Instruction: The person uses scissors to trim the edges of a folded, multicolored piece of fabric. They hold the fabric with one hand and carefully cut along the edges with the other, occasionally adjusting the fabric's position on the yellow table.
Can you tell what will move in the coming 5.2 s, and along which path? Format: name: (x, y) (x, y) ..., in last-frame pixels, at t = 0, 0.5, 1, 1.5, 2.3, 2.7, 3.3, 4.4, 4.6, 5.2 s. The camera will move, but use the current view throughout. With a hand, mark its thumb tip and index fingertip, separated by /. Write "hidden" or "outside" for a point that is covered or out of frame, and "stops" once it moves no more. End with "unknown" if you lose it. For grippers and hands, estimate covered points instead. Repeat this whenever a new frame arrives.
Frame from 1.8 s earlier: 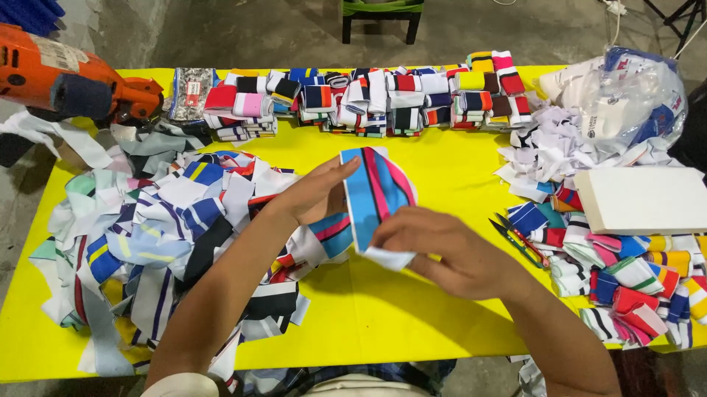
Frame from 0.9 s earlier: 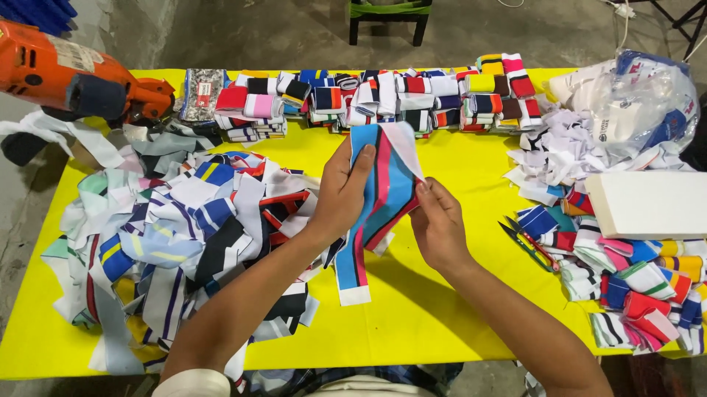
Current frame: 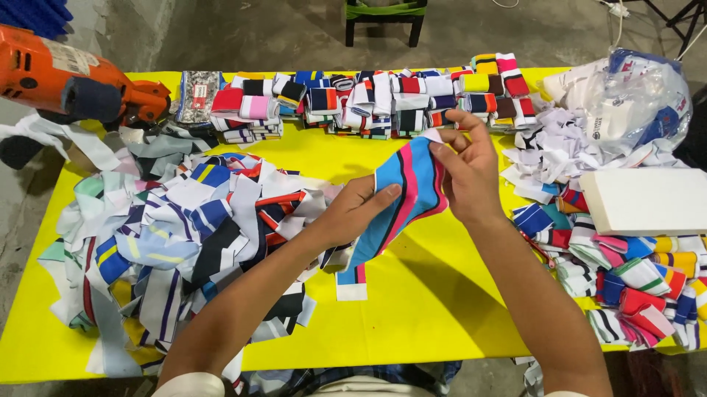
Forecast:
blue fabric with pink and black stripes: (398, 201) (396, 219) (379, 211) (380, 208) (356, 137) (361, 143) (368, 142) (378, 146) stops
black thread snips: (526, 241) (526, 241) (516, 237) (511, 235) (393, 178) (376, 191) (388, 188) (393, 194) stops
left hand: (393, 185)/(406, 197) (388, 190)/(408, 196) (365, 174)/(375, 181) (373, 181)/(371, 168) (353, 168)/(347, 119) (358, 174)/(350, 128) (366, 172)/(353, 130) (384, 176)/(368, 134) stops
right hand: (434, 144)/(450, 118) (407, 173)/(404, 165) (435, 179)/(439, 152) (510, 252)/(512, 227) (399, 188)/(390, 178) (388, 191)/(363, 192) (397, 188)/(376, 180) (398, 188)/(384, 180) stops

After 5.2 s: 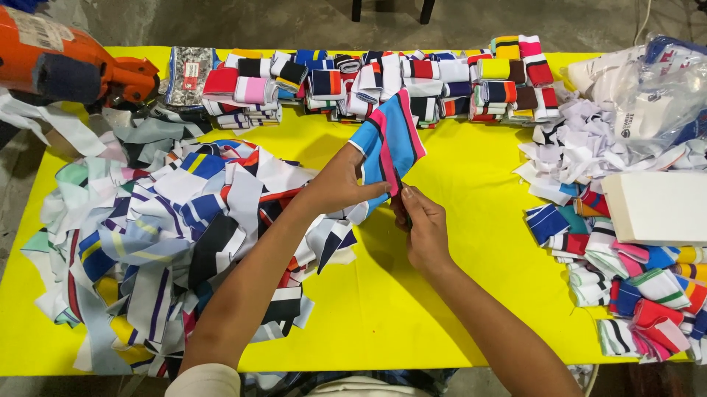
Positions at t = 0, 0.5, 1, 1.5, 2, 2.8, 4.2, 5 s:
blue fabric with pink and black stripes: (387, 146) (393, 153) (376, 139) (304, 100) (362, 155) (380, 163) stops
left hand: (389, 183)/(376, 133) (388, 189)/(383, 142) (376, 176)/(372, 125) (282, 99)/(297, 71) (367, 174)/(345, 132) (376, 204)/(368, 161) (386, 209)/(378, 164) (385, 206)/(374, 159)
right hand: (407, 191)/(390, 182) (406, 189)/(388, 194) (410, 193)/(387, 191) (403, 203)/(382, 197) (401, 201)/(376, 200) (407, 200)/(384, 195) stops

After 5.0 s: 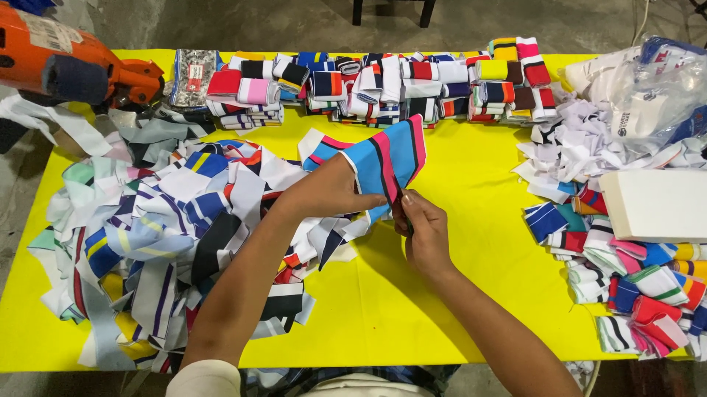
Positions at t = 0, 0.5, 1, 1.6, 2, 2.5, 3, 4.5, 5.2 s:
blue fabric with pink and black stripes: (384, 161) (385, 161) (389, 165) (389, 167) (389, 170) (390, 172) (391, 173) (388, 171) (391, 180)
left hand: (386, 201)/(376, 157) (385, 202)/(378, 155) (383, 208)/(380, 167) (381, 210)/(381, 169) (379, 211)/(381, 174) (378, 215)/(379, 181) (381, 215)/(380, 181) (380, 215)/(380, 180) (382, 225)/(384, 192)
right hand: (406, 197)/(387, 189) (406, 198)/(385, 196) (410, 197)/(390, 203) (410, 197)/(390, 198) (410, 197)/(390, 195) (412, 198)/(390, 200) (414, 196)/(390, 198) (415, 199)/(395, 211) (418, 193)/(395, 205)

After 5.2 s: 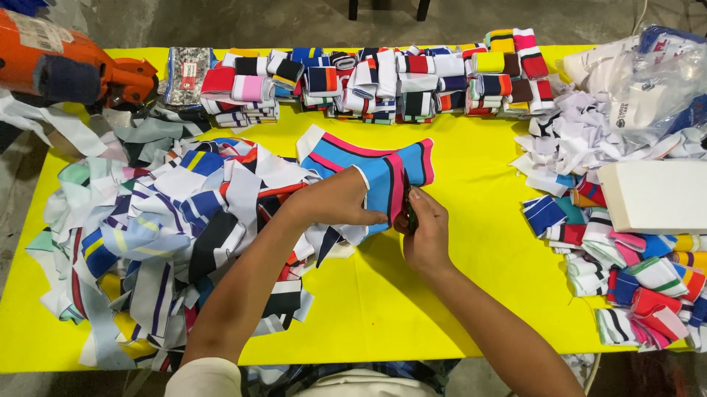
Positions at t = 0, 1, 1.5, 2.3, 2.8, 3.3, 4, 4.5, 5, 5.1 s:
blue fabric with pink and black stripes: (387, 176) (376, 173) (362, 161) (360, 155) (374, 159) (381, 160) stops
black thread snips: (409, 206) (428, 196) (412, 206) (394, 194) (394, 197) (398, 199) stops
left hand: (379, 221)/(380, 188) (363, 202)/(378, 175) (358, 132)/(350, 123) (359, 163)/(336, 136) (384, 189)/(366, 136) (391, 194)/(374, 141) stops
right hand: (413, 189)/(390, 201) (396, 202)/(403, 181) (381, 206)/(390, 222) (410, 194)/(387, 187) (406, 198)/(379, 199) (409, 197)/(384, 203) (409, 196)/(387, 215) stops

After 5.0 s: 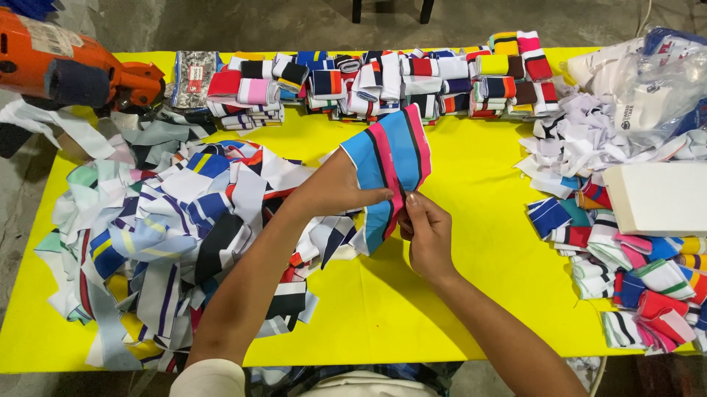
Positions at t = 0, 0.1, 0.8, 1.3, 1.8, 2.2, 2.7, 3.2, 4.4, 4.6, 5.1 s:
blue fabric with pink and black stripes: (386, 163) (385, 163) (388, 166) (394, 169) (396, 172) (397, 173) (397, 174) (400, 177) (400, 184) stops
left hand: (396, 193)/(379, 142) (394, 193)/(378, 144) (391, 198)/(379, 147) (392, 202)/(387, 154) (398, 206)/(395, 158) (395, 209)/(394, 164) (393, 211)/(393, 164) (396, 213)/(394, 167) (394, 221)/(399, 177) stops
right hand: (411, 197)/(392, 217) (412, 196)/(394, 217) (413, 196)/(396, 219) (416, 194)/(404, 223) (420, 196)/(403, 220) (420, 191)/(403, 219) stops

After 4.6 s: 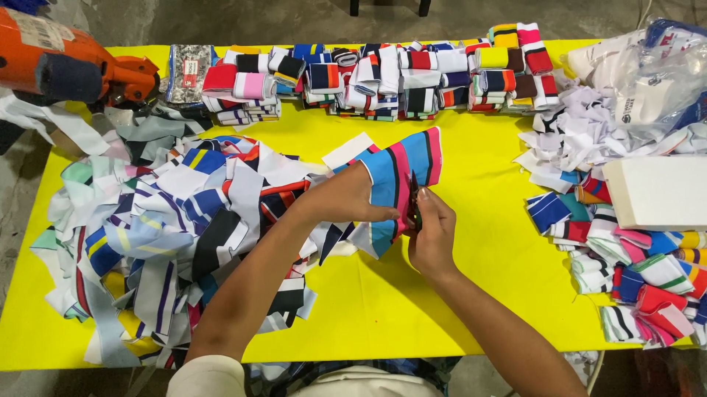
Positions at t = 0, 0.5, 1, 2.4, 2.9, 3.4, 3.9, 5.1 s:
blue fabric with pink and black stripes: (398, 180) (398, 180) (397, 182) (376, 170) (364, 120) (353, 192) (351, 205) (366, 164)
black thread snips: (414, 197) (415, 199) (413, 199) (442, 191) (467, 169) (408, 225) (391, 207) (416, 158)
left hand: (391, 217)/(393, 171) (396, 217)/(397, 169) (394, 221)/(394, 182) (374, 206)/(380, 160) (333, 120)/(335, 71) (323, 171)/(314, 135) (337, 191)/(326, 170) (343, 156)/(340, 146)
right hand: (423, 187)/(403, 213) (423, 188)/(405, 214) (419, 188)/(407, 216) (419, 191)/(418, 173) (437, 176)/(432, 171) (394, 236)/(395, 240) (377, 226)/(374, 213) (398, 160)/(394, 156)

